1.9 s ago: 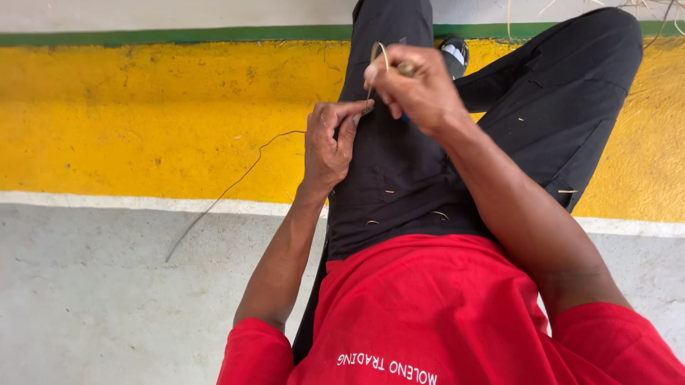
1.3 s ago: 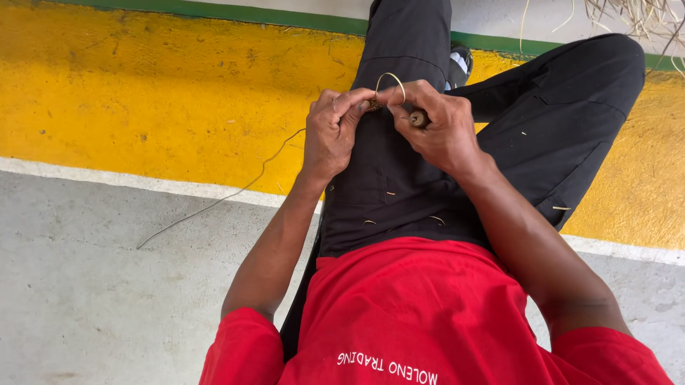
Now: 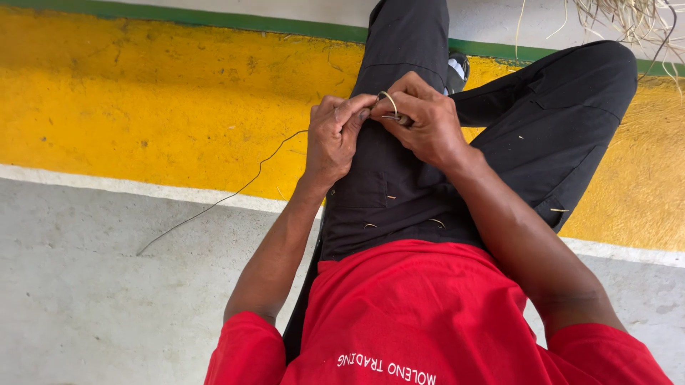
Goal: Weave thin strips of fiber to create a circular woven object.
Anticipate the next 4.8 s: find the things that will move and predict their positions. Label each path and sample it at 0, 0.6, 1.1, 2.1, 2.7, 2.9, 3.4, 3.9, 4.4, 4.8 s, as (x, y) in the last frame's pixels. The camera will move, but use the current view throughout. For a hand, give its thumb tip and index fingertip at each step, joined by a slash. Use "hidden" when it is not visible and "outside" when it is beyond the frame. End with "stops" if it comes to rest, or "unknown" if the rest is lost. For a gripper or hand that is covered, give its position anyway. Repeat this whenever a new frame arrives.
small round woven disc with trailing dark strand: hidden hidden (390, 117) (373, 111) (374, 111) (374, 112) (373, 112) (398, 127) (375, 116) (383, 115)
wooden-handled awl: (401, 119) (384, 94) (408, 84) (428, 113) (421, 118) (421, 120) (407, 118) (429, 106) (400, 117) (413, 109)
pale fiber strip: (390, 98) (382, 134) (390, 111) (390, 81) (394, 90) (394, 92) (391, 97) (393, 117) (369, 82) (373, 89)
left hand: (371, 111)/(375, 98) (375, 126)/(383, 117) (378, 117)/(383, 109) (366, 108)/(374, 98) (367, 111)/(378, 99) (368, 109)/(378, 99) (366, 107)/(377, 95) (381, 119)/(392, 111) (368, 115)/(375, 106) (372, 117)/(374, 109)
right hand: (380, 115)/(380, 104) (378, 112)/(369, 103) (379, 91)/(376, 84) (398, 107)/(399, 99) (389, 117)/(392, 109) (389, 117)/(392, 109) (385, 115)/(386, 107) (398, 114)/(392, 109) (380, 122)/(379, 110) (393, 109)/(392, 100)

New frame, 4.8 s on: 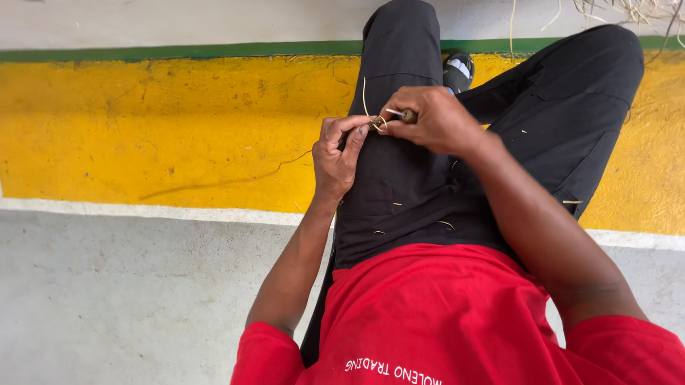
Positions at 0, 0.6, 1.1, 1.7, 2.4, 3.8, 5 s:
small round woven disc with trailing dark strand: (377, 125) (377, 130) (362, 112) (364, 121) (363, 122) (362, 134) (380, 138)
wooden-handled awl: (407, 115) (375, 72) (448, 78) (407, 124) (400, 124) (394, 128) (403, 110)
pale fiber strip: (365, 102) (364, 100) (369, 90) (381, 107) (381, 108) (372, 135) (385, 106)
left hand: (366, 128)/(368, 120) (367, 129)/(365, 124) (356, 111)/(353, 98) (358, 120)/(367, 111) (360, 117)/(369, 109) (357, 128)/(363, 119) (370, 134)/(371, 129)
right hand: (387, 118)/(385, 109) (349, 71)/(362, 73) (406, 81)/(398, 82) (379, 125)/(379, 113) (378, 129)/(375, 118) (372, 136)/(370, 124) (371, 118)/(365, 103)

